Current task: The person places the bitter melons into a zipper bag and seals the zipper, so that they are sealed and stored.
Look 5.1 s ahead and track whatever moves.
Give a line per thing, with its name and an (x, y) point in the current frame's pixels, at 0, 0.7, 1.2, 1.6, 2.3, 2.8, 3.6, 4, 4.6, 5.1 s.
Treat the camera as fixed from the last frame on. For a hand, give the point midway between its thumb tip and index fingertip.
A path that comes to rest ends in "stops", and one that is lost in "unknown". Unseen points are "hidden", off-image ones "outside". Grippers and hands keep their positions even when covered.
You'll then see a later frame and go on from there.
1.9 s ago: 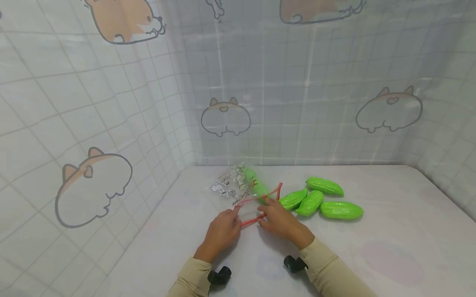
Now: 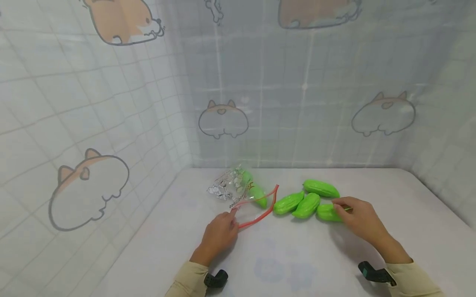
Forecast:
green bitter melon: (334, 213) (334, 213) (334, 213) (338, 213) (338, 212) (338, 213) (340, 211) (341, 207) (340, 206) (337, 203)
right hand: (327, 205) (345, 207) (343, 207) (339, 210) (338, 213) (337, 215) (339, 213) (341, 208) (339, 208) (337, 206)

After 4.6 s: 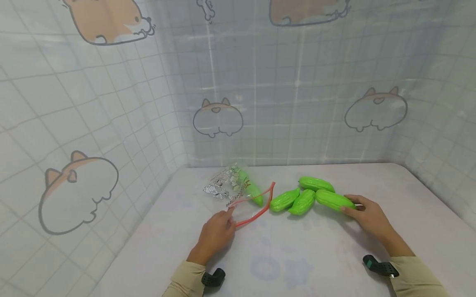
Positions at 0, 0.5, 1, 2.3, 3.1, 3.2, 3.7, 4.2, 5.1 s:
green bitter melon: (335, 201) (332, 199) (331, 197) (317, 200) (310, 199) (308, 200) (299, 205) (290, 207) (274, 208)
right hand: (335, 204) (332, 202) (330, 200) (316, 202) (311, 202) (308, 203) (298, 210) (289, 212) (273, 214)

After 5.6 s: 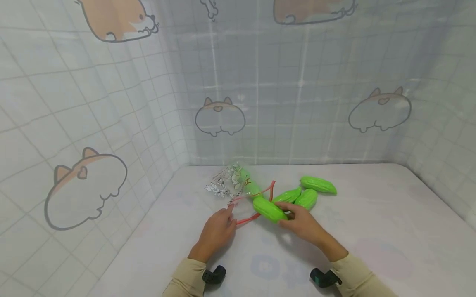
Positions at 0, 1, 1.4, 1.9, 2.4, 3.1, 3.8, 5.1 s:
green bitter melon: (269, 210) (263, 212) (260, 211) (256, 209) (253, 208) (251, 208) (250, 208) (247, 201)
right hand: (268, 215) (260, 215) (255, 214) (251, 215) (246, 214) (249, 216) (252, 227) (242, 225)

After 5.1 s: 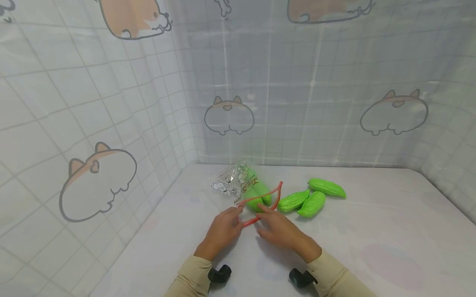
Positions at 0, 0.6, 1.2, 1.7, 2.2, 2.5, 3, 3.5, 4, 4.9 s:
right hand: (247, 224) (246, 221) (246, 219) (258, 212) (271, 216) (279, 216) (302, 205) (316, 200) (316, 199) (312, 194)

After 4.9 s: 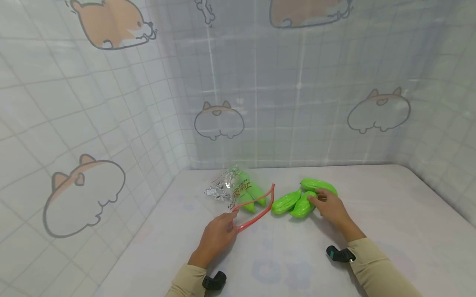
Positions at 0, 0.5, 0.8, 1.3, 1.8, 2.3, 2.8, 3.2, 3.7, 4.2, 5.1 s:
right hand: (304, 194) (305, 197) (306, 198) (307, 199) (308, 201) (309, 203) (310, 206) (311, 206) (308, 206) (306, 207) (303, 206)

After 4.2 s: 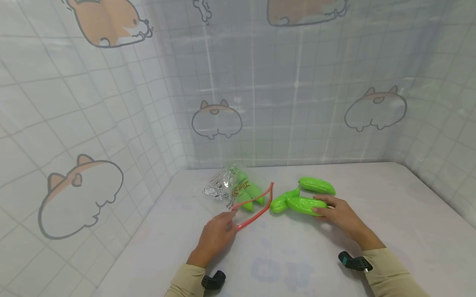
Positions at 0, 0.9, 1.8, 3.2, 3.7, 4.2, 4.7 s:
green bitter melon: (307, 205) (302, 202) (293, 205) (275, 217) (273, 218) (271, 216) (266, 216)
right hand: (305, 205) (302, 205) (292, 210) (272, 218) (269, 218) (267, 218) (263, 218)

